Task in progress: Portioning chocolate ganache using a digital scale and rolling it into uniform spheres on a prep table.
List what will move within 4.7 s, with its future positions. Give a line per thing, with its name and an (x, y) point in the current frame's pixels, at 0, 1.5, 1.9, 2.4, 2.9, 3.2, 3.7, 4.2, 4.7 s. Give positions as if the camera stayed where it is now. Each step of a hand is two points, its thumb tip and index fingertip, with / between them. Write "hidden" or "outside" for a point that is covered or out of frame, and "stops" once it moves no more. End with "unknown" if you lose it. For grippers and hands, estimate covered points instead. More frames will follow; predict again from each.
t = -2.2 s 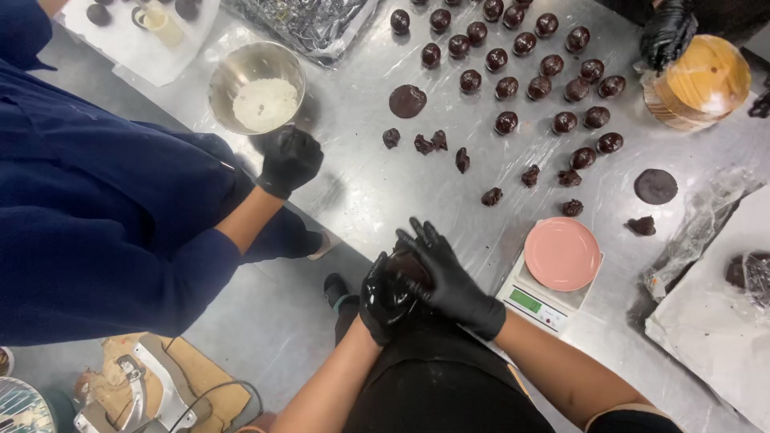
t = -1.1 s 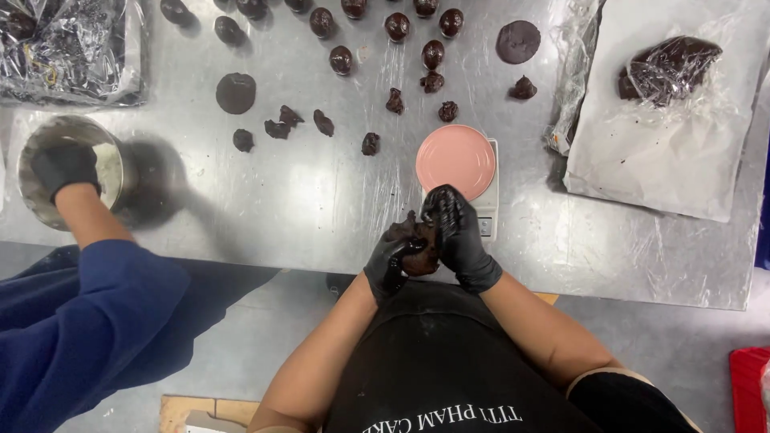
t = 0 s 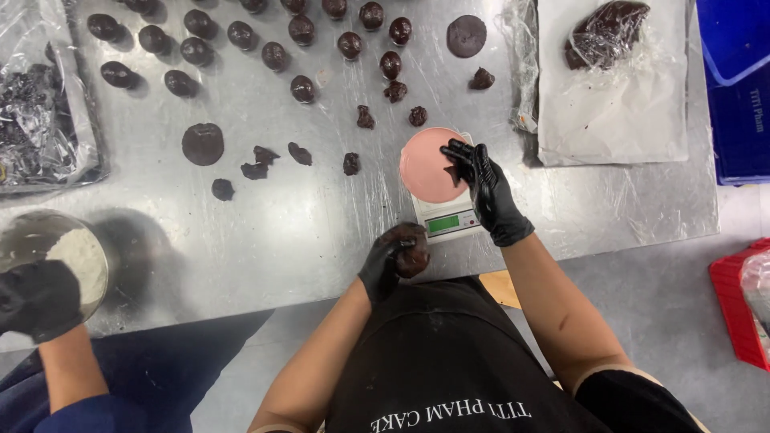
large lump of chocolate ganache: (411, 257) (389, 244) (382, 243) (377, 245) (375, 244) (373, 246) (392, 248) (391, 246) (386, 248)
left hand: (411, 240)/(420, 232) (387, 230)/(388, 223) (382, 229)/(377, 215) (371, 228)/(373, 223) (366, 229)/(368, 224) (366, 229)/(367, 223) (390, 227)/(395, 224) (388, 228)/(394, 224) (381, 226)/(387, 225)
right hand: (483, 147)/(453, 145) (422, 213)/(419, 205) (422, 207)/(420, 190) (499, 169)/(497, 149) (468, 163)/(477, 147) (458, 171)/(470, 153) (446, 191)/(445, 182) (449, 192)/(444, 183) (507, 164)/(503, 151)

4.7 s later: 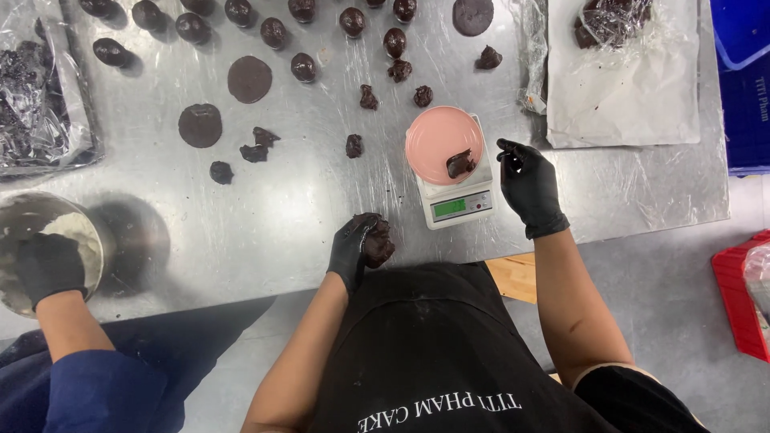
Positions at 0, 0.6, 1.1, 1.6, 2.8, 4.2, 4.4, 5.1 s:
large lump of chocolate ganache: (377, 243) (376, 242) (374, 244) (377, 238) (381, 250) (358, 232) (362, 234) (365, 233)
small chocolate ganache portion: (460, 164) (460, 164) (457, 157) (414, 156) (309, 166) stops
right hand: (503, 157)/(499, 143) (487, 158)/(489, 147) (456, 166)/(456, 148) (413, 159)/(402, 135) (385, 204)/(373, 179) (385, 225)/(383, 212) (382, 236)/(370, 216) (390, 223)/(387, 206)

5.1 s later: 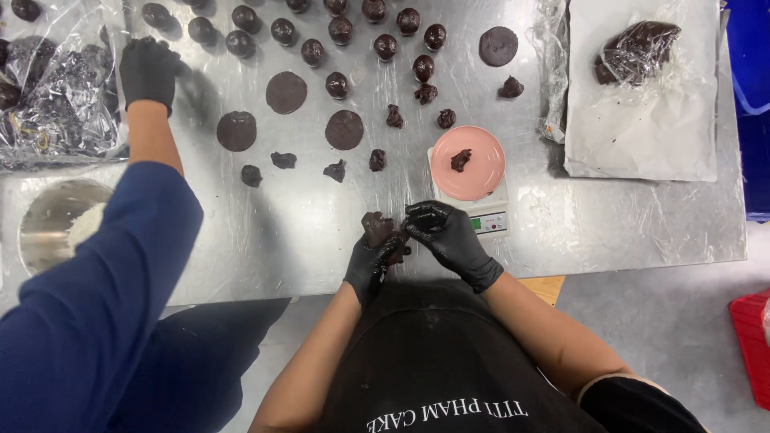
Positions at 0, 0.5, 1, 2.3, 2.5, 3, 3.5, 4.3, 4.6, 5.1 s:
large lump of chocolate ganache: (385, 237) (386, 237) (386, 236) (385, 237) (386, 234) (396, 251) (404, 246) (402, 249) (407, 258) (397, 243)
small chocolate ganache portion: (461, 160) (461, 160) (461, 160) (468, 155) (468, 151) (429, 180) (390, 208) stops
left hand: (396, 238)/(398, 232) (399, 238)/(397, 227) (393, 242)/(393, 227) (392, 236)/(391, 224) (394, 234)/(393, 223) (388, 224)/(405, 237) (398, 241)/(409, 223) (399, 249)/(406, 239) (405, 255)/(417, 239) (402, 245)/(401, 228)
right hand: (411, 229)/(410, 213) (454, 182)/(454, 171) (501, 161)/(503, 150) (463, 170)/(461, 154) (462, 166)/(460, 153) (396, 235)/(379, 218) (453, 190)/(449, 182) (411, 245)/(408, 226) (461, 197)/(457, 185) (423, 241)/(419, 220)

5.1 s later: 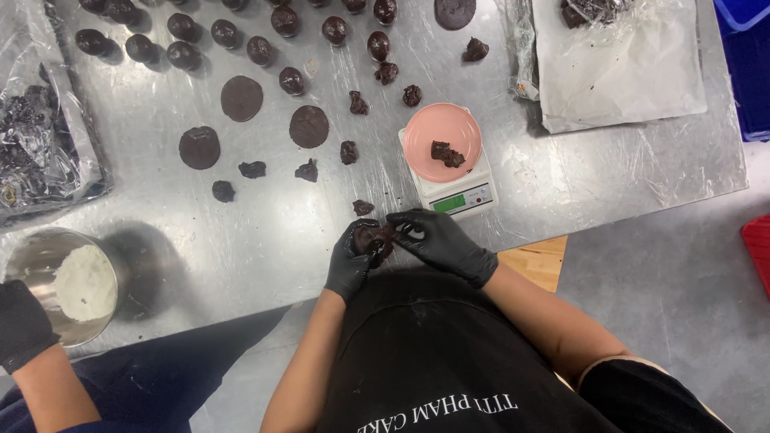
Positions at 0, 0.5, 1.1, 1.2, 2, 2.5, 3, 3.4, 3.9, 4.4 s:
large lump of chocolate ganache: (374, 242) (372, 248) (370, 246) (371, 245) (382, 248) (381, 254) (387, 254) (363, 250) (353, 254) (354, 258)
small chocolate ganache portion: (450, 155) (450, 155) (450, 155) (450, 155) (422, 169) (449, 156) stops
left hand: (381, 243)/(377, 225) (383, 246)/(382, 236) (378, 246)/(380, 234) (378, 246)/(380, 228) (378, 243)/(386, 222) (375, 229)/(383, 229) (384, 236)/(385, 216) (352, 228)/(364, 224) (331, 222)/(347, 233) (329, 225)/(338, 238)
right hand: (397, 236)/(390, 215) (389, 240)/(382, 230) (386, 234)/(385, 225) (385, 235)/(381, 226) (419, 175)/(412, 166) (385, 240)/(375, 218) (399, 221)/(393, 205) (462, 153)/(454, 136) (468, 150)/(463, 139) (465, 151)/(461, 140)

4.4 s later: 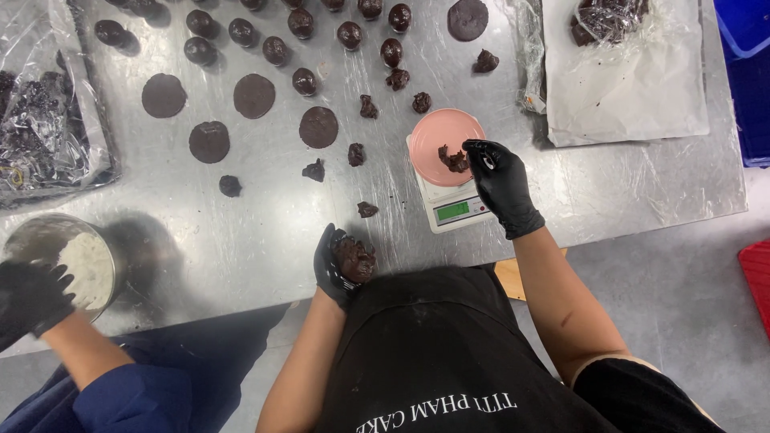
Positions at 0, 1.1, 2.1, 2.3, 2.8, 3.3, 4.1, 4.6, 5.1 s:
large lump of chocolate ganache: (354, 259) (375, 238) (370, 241) (369, 241) (369, 242) (369, 241) (371, 242) (372, 246) (385, 244)
left hand: (331, 224)/(339, 237) (378, 241)/(387, 226) (370, 237)/(374, 220) (371, 234)/(374, 218) (368, 235)/(375, 215) (369, 234)/(373, 217) (369, 233)/(374, 220) (380, 242)/(380, 236) (382, 236)/(390, 222)
right hand: (470, 157)/(466, 146) (397, 224)/(395, 215) (473, 148)/(478, 145) (477, 149)/(479, 144) (475, 155)/(472, 146) (480, 146)/(486, 142) (481, 148)/(482, 142) (391, 248)/(385, 233) (397, 241)/(395, 234)

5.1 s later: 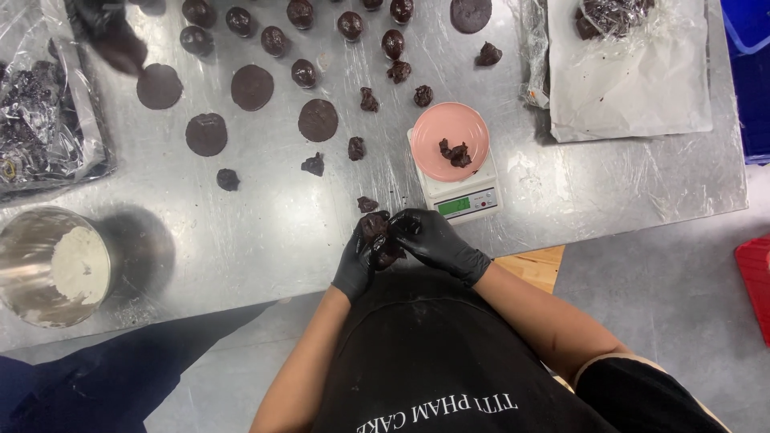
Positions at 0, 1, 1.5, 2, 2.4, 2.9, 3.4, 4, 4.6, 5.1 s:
large lump of chocolate ganache: (380, 238) (372, 239) (372, 239) (382, 246) (380, 244) (374, 245) (366, 242) (366, 244) (361, 247) (344, 245)
small chocolate ganache portion: (456, 154) (456, 154) (456, 154) (456, 154) (456, 154) (456, 154) (456, 154) (450, 141) (374, 161) (296, 182)
left hand: (378, 229)/(385, 216) (371, 231)/(372, 222) (367, 226)/(371, 218) (372, 228)/(384, 227) (380, 236)/(383, 227) (373, 234)/(376, 227) (362, 225)/(366, 225) (362, 229)/(366, 225) (352, 231)/(358, 228) (345, 240)/(344, 222)
right hand: (393, 234)/(391, 228) (465, 155)/(460, 151) (473, 149)/(470, 138) (385, 236)/(378, 221) (400, 221)/(400, 211) (479, 148)/(468, 142) (475, 149)/(470, 139) (450, 146)/(444, 135) (387, 181)/(372, 173) (306, 196)/(296, 166)

